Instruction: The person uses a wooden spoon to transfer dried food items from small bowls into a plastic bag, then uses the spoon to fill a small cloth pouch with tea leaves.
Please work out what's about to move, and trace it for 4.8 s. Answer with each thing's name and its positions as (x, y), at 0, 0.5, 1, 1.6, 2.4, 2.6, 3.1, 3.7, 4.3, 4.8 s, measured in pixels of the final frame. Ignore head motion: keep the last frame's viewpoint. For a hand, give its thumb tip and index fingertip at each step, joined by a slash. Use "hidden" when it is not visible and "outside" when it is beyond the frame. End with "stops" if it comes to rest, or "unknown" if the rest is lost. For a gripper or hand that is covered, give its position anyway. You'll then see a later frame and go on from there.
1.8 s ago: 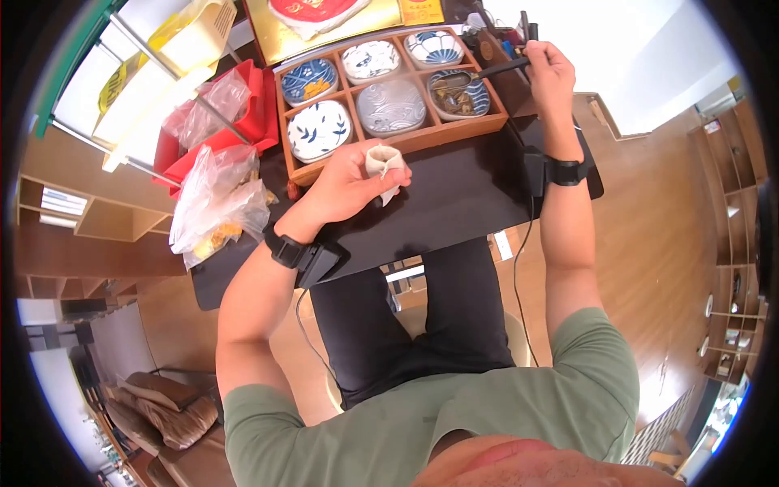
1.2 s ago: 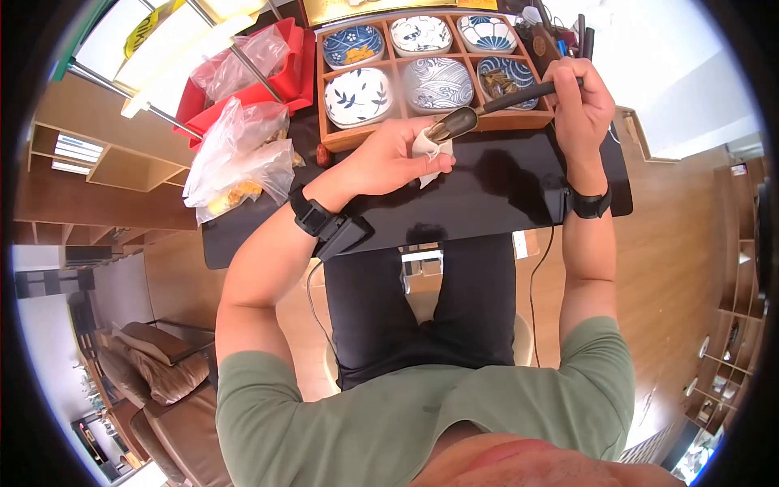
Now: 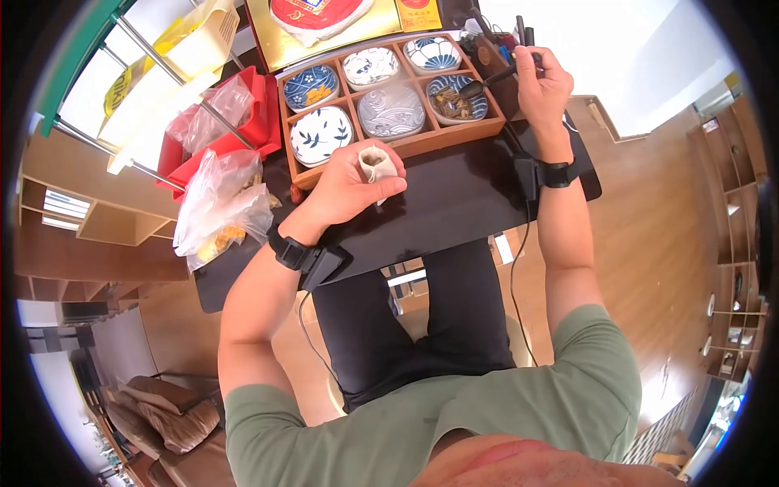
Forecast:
dark long-handled wooden spoon: (499, 77) (488, 77) (485, 80) (485, 80) (480, 80) (484, 77) (444, 112) (468, 83) (497, 83) (486, 82)
right hand: (519, 48)/(519, 51) (511, 49)/(512, 54) (511, 49)/(513, 56) (510, 50)/(510, 57) (511, 48)/(509, 57) (517, 46)/(512, 55) (490, 66)/(480, 72) (537, 57)/(521, 58) (521, 51)/(519, 58) (511, 46)/(512, 57)

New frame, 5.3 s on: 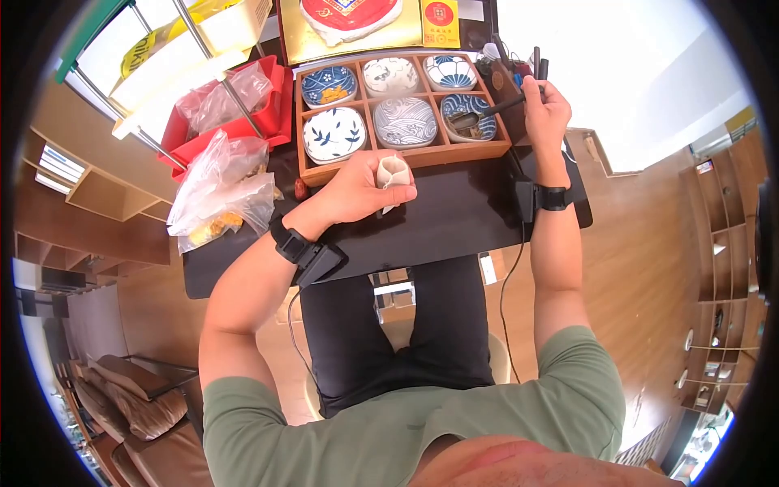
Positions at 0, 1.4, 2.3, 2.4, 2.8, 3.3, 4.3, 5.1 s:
dark long-handled wooden spoon: (497, 108) (492, 102) (464, 127) (460, 132) (463, 131) (516, 108) (502, 109) (499, 106)
right hand: (526, 78)/(523, 89) (524, 76)/(523, 86) (519, 86)/(508, 94) (508, 93)/(498, 99) (525, 111)/(509, 110) (541, 80)/(538, 87) (531, 76)/(525, 88) (533, 75)/(527, 85)

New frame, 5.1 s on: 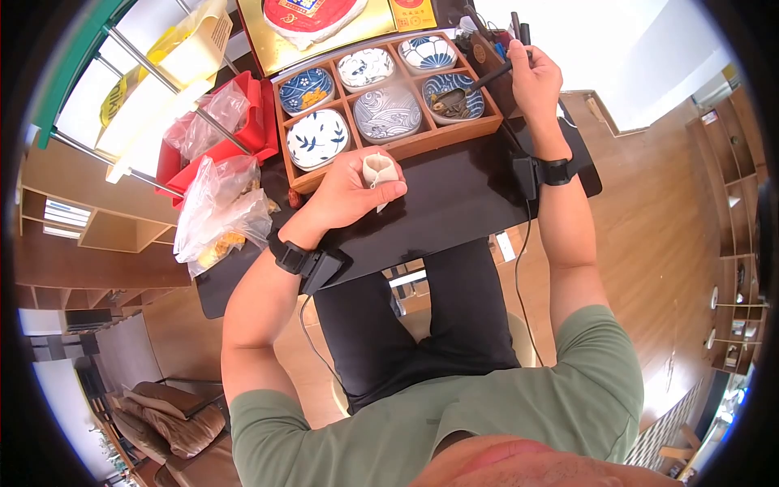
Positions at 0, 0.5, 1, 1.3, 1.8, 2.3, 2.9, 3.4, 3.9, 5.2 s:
dark long-handled wooden spoon: (482, 80) (479, 79) (479, 77) (471, 78) (437, 123) (488, 75) (481, 79) (479, 83) (481, 82) (474, 75)
right hand: (511, 41)/(508, 53) (507, 45)/(504, 54) (511, 43)/(508, 53) (517, 42)/(509, 53) (485, 74)/(475, 81) (530, 45)/(523, 49) (507, 43)/(507, 52) stops

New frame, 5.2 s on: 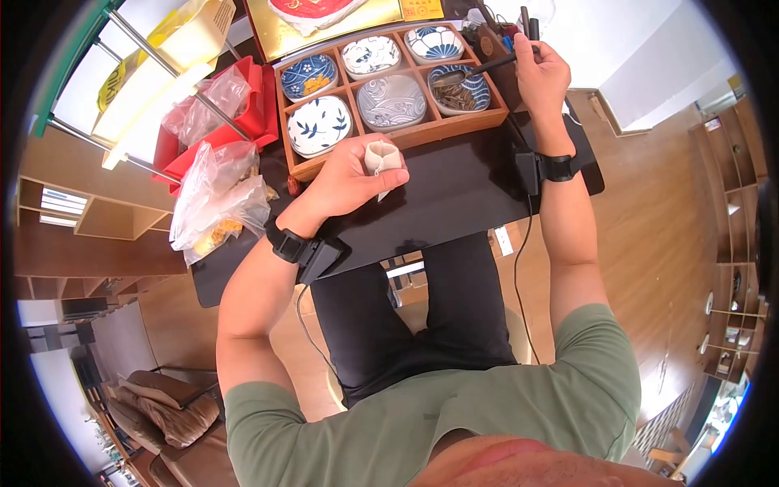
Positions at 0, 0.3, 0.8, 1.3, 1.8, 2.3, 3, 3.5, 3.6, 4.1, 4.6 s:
dark long-handled wooden spoon: (482, 67) (481, 66) (474, 76) (444, 107) (520, 64) (514, 68) (487, 71) (486, 79) (486, 79) (486, 79) (499, 71)
right hand: (517, 37)/(515, 48) (519, 37)/(517, 48) (524, 36)/(513, 47) (508, 79)/(492, 75) (551, 38)/(541, 42) (525, 40)/(527, 48) (516, 39)/(515, 47) (517, 36)/(514, 48) (515, 38)/(512, 50) (515, 40)/(513, 53) (528, 36)/(528, 43)

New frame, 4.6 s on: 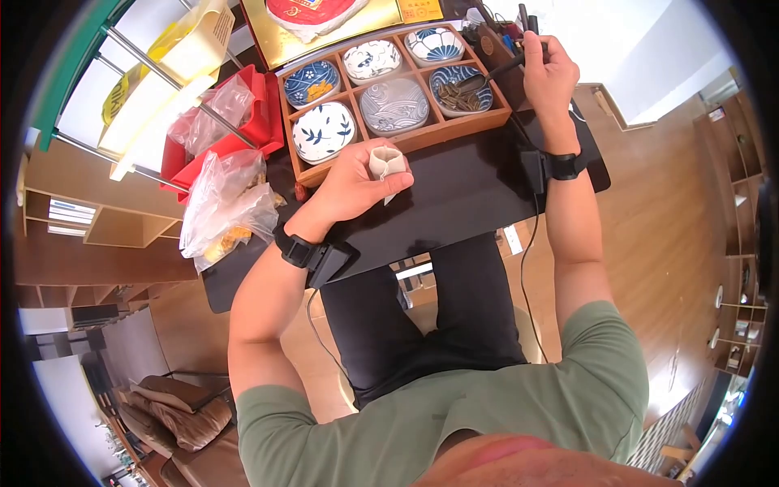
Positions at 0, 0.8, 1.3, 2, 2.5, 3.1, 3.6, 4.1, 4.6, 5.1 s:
dark long-handled wooden spoon: (499, 71) (484, 71) (486, 70) (485, 68) (482, 68) (468, 85) (453, 108) (504, 73) (492, 74) (488, 71)
right hand: (527, 34)/(526, 41) (513, 38)/(516, 48) (514, 38)/(515, 47) (519, 36)/(520, 48) (517, 36)/(517, 47) (518, 40)/(507, 50) (514, 80)/(498, 78) (524, 43)/(526, 48) (514, 36)/(517, 48) (517, 34)/(519, 47)

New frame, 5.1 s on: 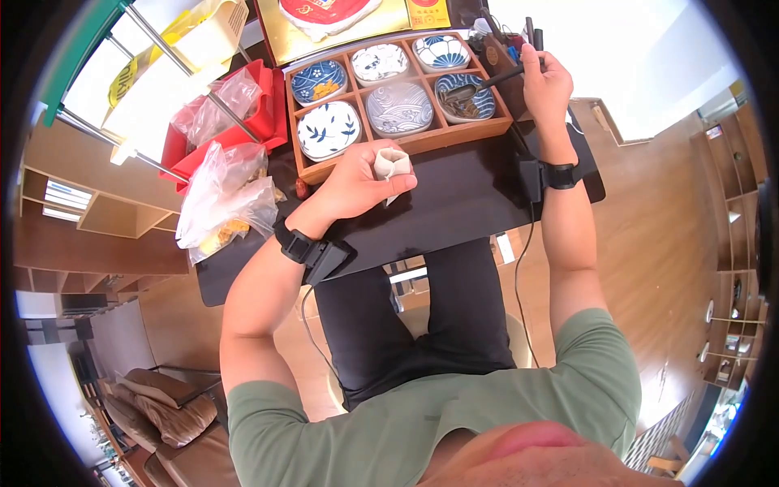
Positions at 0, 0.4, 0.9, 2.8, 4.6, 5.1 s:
dark long-handled wooden spoon: (493, 80) (497, 76) (456, 114) (492, 83) (491, 88) (480, 85)
right hand: (523, 46)/(523, 59) (537, 44)/(530, 58) (505, 63)/(494, 76) (522, 47)/(521, 60) (524, 50)/(523, 66) (525, 47)/(516, 64)

